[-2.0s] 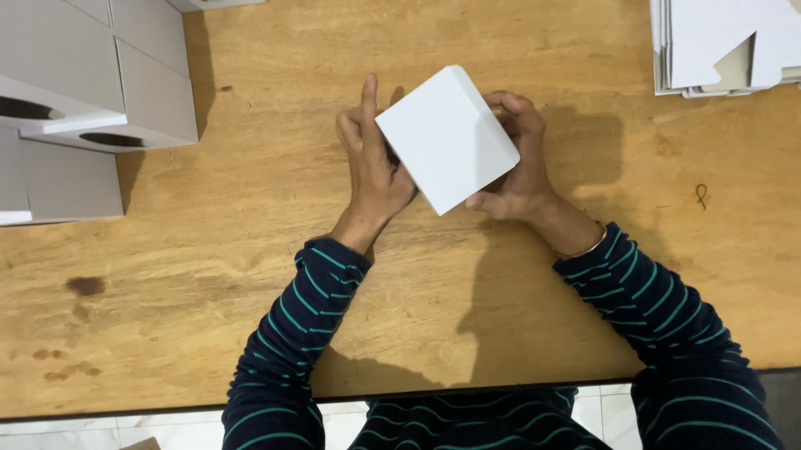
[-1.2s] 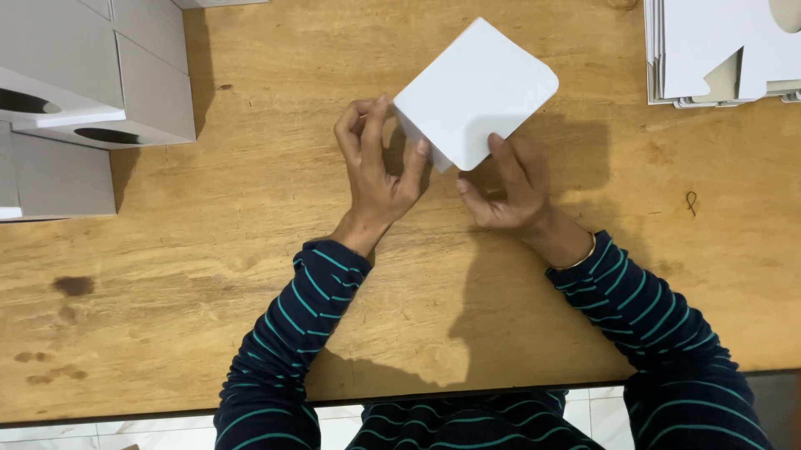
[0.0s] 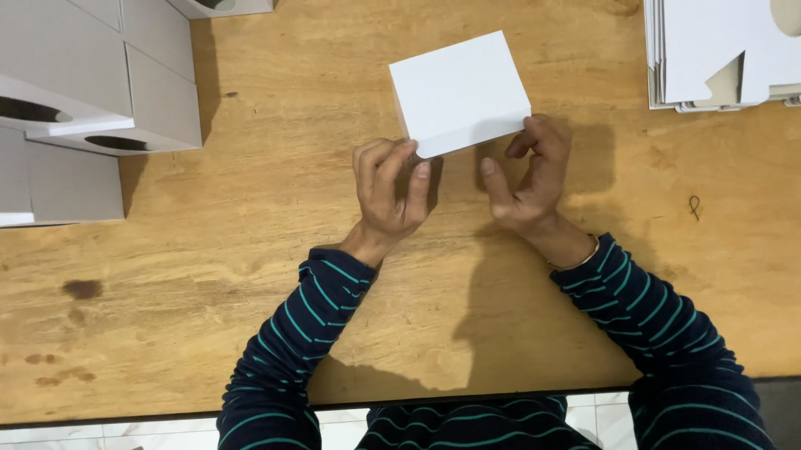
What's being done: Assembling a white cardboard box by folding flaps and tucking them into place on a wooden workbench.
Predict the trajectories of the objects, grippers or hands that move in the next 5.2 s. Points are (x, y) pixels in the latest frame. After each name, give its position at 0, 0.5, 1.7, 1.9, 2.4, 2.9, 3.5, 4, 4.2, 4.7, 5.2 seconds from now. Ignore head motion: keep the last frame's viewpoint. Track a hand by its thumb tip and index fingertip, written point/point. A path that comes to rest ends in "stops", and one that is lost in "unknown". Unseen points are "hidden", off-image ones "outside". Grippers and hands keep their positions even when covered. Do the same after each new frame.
white cardboard box with oval window: (459, 95) (453, 97) (450, 122) (450, 120) (450, 122) (452, 122) (463, 122) (473, 153) (499, 180) (494, 206) (475, 204)
left hand: (422, 167)/(418, 144) (435, 161)/(397, 113) (440, 175)/(401, 123) (444, 173)/(405, 125) (448, 177)/(403, 124) (455, 181)/(422, 136) (450, 121)/(444, 113) (430, 98)/(457, 87) (491, 161)/(482, 124) (502, 157)/(502, 147) (484, 152)/(483, 146)
right hand: (492, 157)/(531, 116) (471, 171)/(523, 100) (467, 173)/(512, 120) (461, 173)/(503, 128) (463, 176)/(493, 128) (463, 174)/(491, 133) (507, 103)/(499, 100) (552, 82)/(534, 81) (545, 120)/(543, 121) (528, 144)/(547, 113) (554, 133)/(560, 126)

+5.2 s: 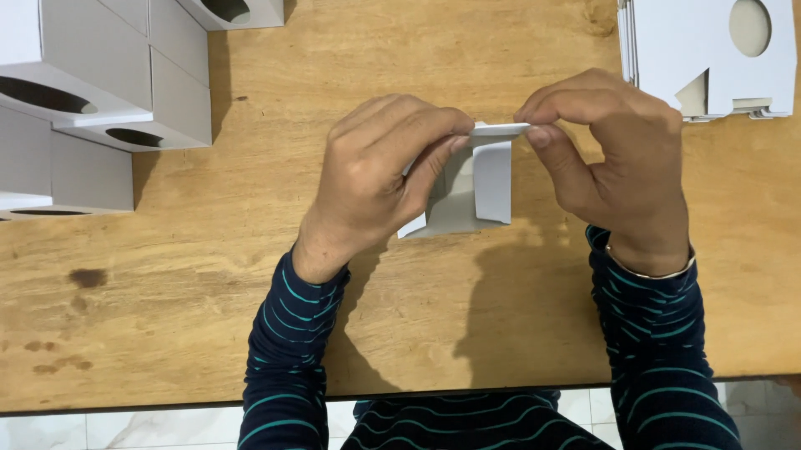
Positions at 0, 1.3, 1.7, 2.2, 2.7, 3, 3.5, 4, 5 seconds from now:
white cardboard box with oval window: (461, 181) (489, 171) (495, 186) (489, 207) (481, 207) (479, 201) (482, 193) (480, 181) (450, 182)
left hand: (466, 132)/(466, 127) (471, 120)/(483, 143) (486, 123)/(484, 148) (465, 132)/(469, 165) (501, 166)/(446, 176) (467, 149)/(439, 160) (462, 151)/(419, 154) (467, 162)/(420, 146) (475, 161)/(398, 153)
right hand: (528, 121)/(534, 115) (512, 129)/(506, 130) (503, 144)/(512, 141) (510, 146)/(513, 149) (510, 152)/(521, 151) (521, 149)/(532, 153) (535, 142)/(541, 148) (516, 144)/(541, 150) (570, 142)/(609, 133)

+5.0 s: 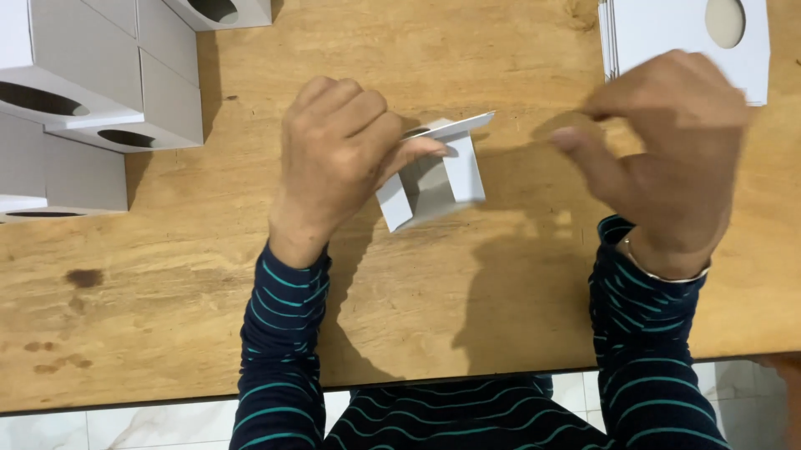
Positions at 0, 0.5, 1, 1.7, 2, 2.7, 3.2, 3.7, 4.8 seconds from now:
white cardboard box with oval window: (432, 174) (443, 142) (440, 128) (433, 116) (433, 114) (430, 107) (430, 105) (432, 101) (449, 107)
left hand: (455, 153)/(382, 147) (438, 123)/(403, 106) (406, 119)/(397, 114) (391, 163)/(415, 122) (382, 156)/(401, 140) (378, 148)/(392, 142) (409, 157)/(390, 153) (459, 185)/(421, 79) (470, 217)/(467, 121)
right hand: (545, 133)/(584, 123) (491, 125)/(505, 122) (495, 116)/(507, 135) (493, 139)/(485, 123) (490, 134)/(488, 130) (476, 129)/(484, 139) (455, 150)/(471, 98) (469, 138)/(482, 103) (486, 96)/(495, 54)

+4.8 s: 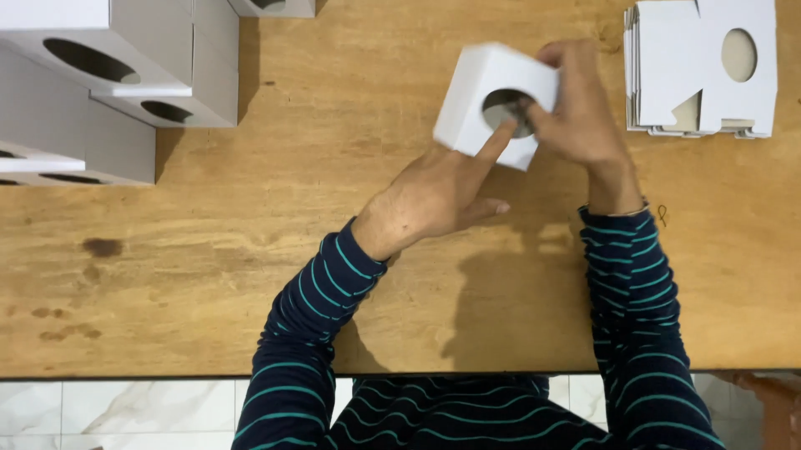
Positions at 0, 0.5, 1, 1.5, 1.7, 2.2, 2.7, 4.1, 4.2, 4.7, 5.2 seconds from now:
white cardboard box with oval window: (496, 106) (519, 42) (369, 30) outside outside outside outside hidden hidden hidden hidden
left hand: (505, 212)/(513, 120) (520, 147)/(490, 56) (371, 85)/(311, 68) (312, 14)/outside (306, 4)/outside outside outside (304, 3)/outside (303, 6)/outside (306, 23)/outside (306, 26)/outside
right hand: (526, 101)/(540, 61) (526, 98)/(546, 43) (388, 91)/(412, 24) (327, 9)/outside outside outside outside outside outside (303, 8)/(303, 14) (301, 12)/(313, 15)

